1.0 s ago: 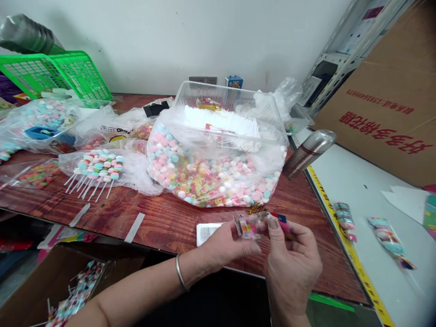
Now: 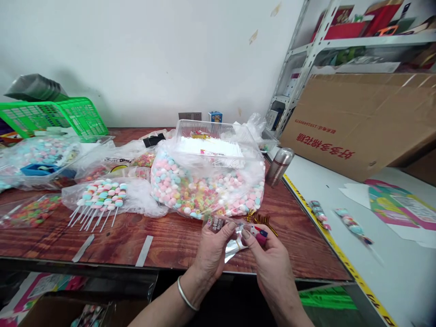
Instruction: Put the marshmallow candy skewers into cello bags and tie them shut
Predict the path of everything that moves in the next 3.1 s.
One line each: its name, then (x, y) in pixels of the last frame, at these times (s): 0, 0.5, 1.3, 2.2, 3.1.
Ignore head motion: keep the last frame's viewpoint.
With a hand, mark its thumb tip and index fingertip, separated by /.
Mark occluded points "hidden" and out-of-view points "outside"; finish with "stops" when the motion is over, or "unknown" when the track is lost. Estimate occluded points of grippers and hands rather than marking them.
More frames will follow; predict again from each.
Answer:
printed cello bag: (235, 229) (226, 228) (219, 222) (139, 216) (66, 249)
left hand: (237, 223)/(231, 219) (223, 219)/(217, 224) (215, 211)/(210, 218) (135, 210)/(133, 217) (58, 244)/(58, 254)
right hand: (244, 229)/(244, 225) (232, 230)/(234, 243) (236, 222)/(232, 224) (180, 212)/(177, 207) (87, 216)/(93, 215)

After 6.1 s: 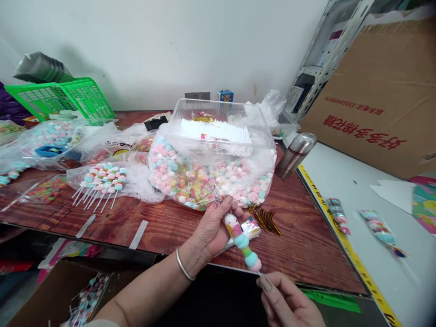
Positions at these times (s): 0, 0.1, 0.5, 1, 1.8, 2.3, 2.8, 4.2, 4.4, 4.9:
printed cello bag: (225, 212) (226, 212) (227, 210) (233, 215) (237, 214) (230, 212) (240, 220) (248, 209) (250, 214) (218, 199)
marshmallow candy skewer: hidden hidden (243, 239) (241, 238) (244, 231) (238, 226) (242, 226) (249, 214) (250, 217) (219, 201)
left hand: (232, 197)/(231, 204) (233, 197)/(231, 204) (234, 198)/(232, 205) (237, 202)/(241, 209) (241, 205)/(248, 218) (237, 197)/(239, 199) (255, 213)/(255, 218) (257, 231)/(265, 239) (258, 236)/(262, 242) (229, 217)/(231, 218)

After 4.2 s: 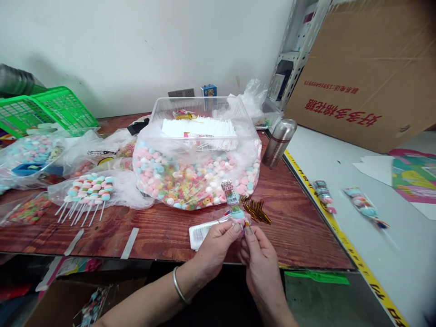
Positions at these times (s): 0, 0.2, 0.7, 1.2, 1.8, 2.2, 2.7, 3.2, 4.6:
printed cello bag: (233, 203) (235, 208) (203, 197) (197, 195) (222, 203) (249, 204) (242, 198) (244, 198) (240, 203)
marshmallow candy skewer: (234, 208) (236, 211) (205, 199) (198, 198) (222, 203) (246, 204) (241, 200) (242, 199) (239, 205)
gold twist tie: hidden hidden hidden (269, 214) (268, 206) (233, 212) (233, 214) (230, 212) (229, 218)
left hand: (242, 224)/(251, 230) (243, 229)/(248, 234) (215, 213)/(218, 214) (208, 211)/(211, 211) (216, 209)/(220, 217) (224, 211)/(230, 212) (234, 208)/(233, 212) (227, 210)/(233, 209) (228, 219)/(227, 222)
right hand: (246, 227)/(242, 235) (243, 233)/(242, 243) (264, 226)/(261, 224) (276, 217)/(274, 221) (272, 219)/(270, 223) (237, 221)/(235, 227) (238, 217)/(236, 217) (228, 213)/(228, 210) (232, 219)/(231, 225)

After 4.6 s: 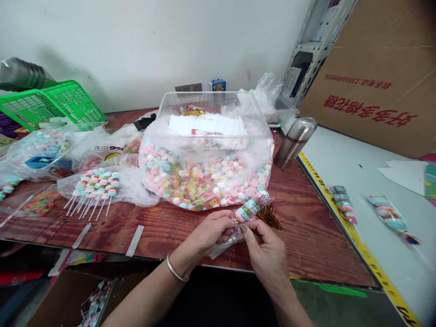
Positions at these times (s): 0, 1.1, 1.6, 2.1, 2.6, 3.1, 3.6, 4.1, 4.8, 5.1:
printed cello bag: (251, 208) (212, 254) (131, 280) (94, 293) hidden hidden hidden hidden hidden hidden
marshmallow candy skewer: (249, 210) (213, 253) (132, 280) (94, 293) hidden hidden hidden hidden hidden hidden
gold twist tie: (238, 223) (228, 230) hidden hidden hidden hidden hidden hidden hidden hidden
left hand: (237, 224)/(236, 227) (192, 235)/(240, 270) unknown

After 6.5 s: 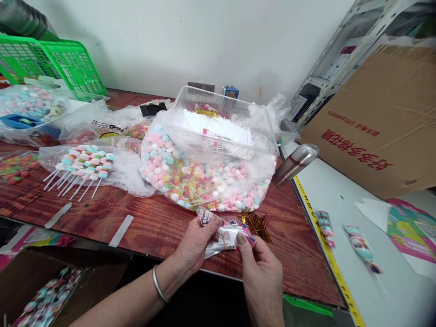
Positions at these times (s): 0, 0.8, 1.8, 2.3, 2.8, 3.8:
printed cello bag: (225, 228) (208, 222) (42, 223) (80, 143) (106, 144) (141, 144)
marshmallow candy skewer: hidden hidden (87, 162) (93, 157) (91, 145) (110, 160)
left hand: (221, 218)/(217, 226) (208, 213)/(206, 213) (31, 217)/(39, 222) (90, 140)/(94, 139) (106, 135)/(106, 138) (131, 131)/(134, 141)
right hand: (239, 235)/(234, 241) (227, 233)/(225, 232) unknown

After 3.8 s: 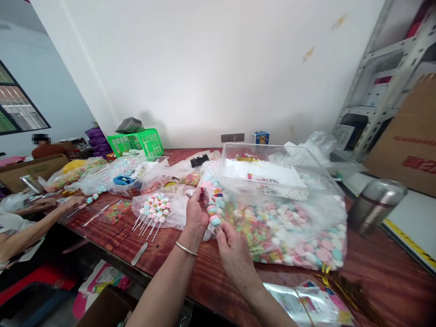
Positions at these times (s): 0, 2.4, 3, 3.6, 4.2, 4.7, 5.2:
printed cello bag: (206, 193) (267, 246) (273, 253) (281, 253) (303, 279) (282, 247) (319, 280)
marshmallow candy skewer: (213, 210) hidden (284, 255) (298, 258) (336, 279) (330, 247) (352, 270)
left hand: (200, 184)/(202, 191) (269, 229)/(267, 233) (284, 240)/(281, 252) (312, 270)/(320, 271) (333, 311)/(335, 311) (305, 274)/(309, 278) (289, 270)/(300, 282)

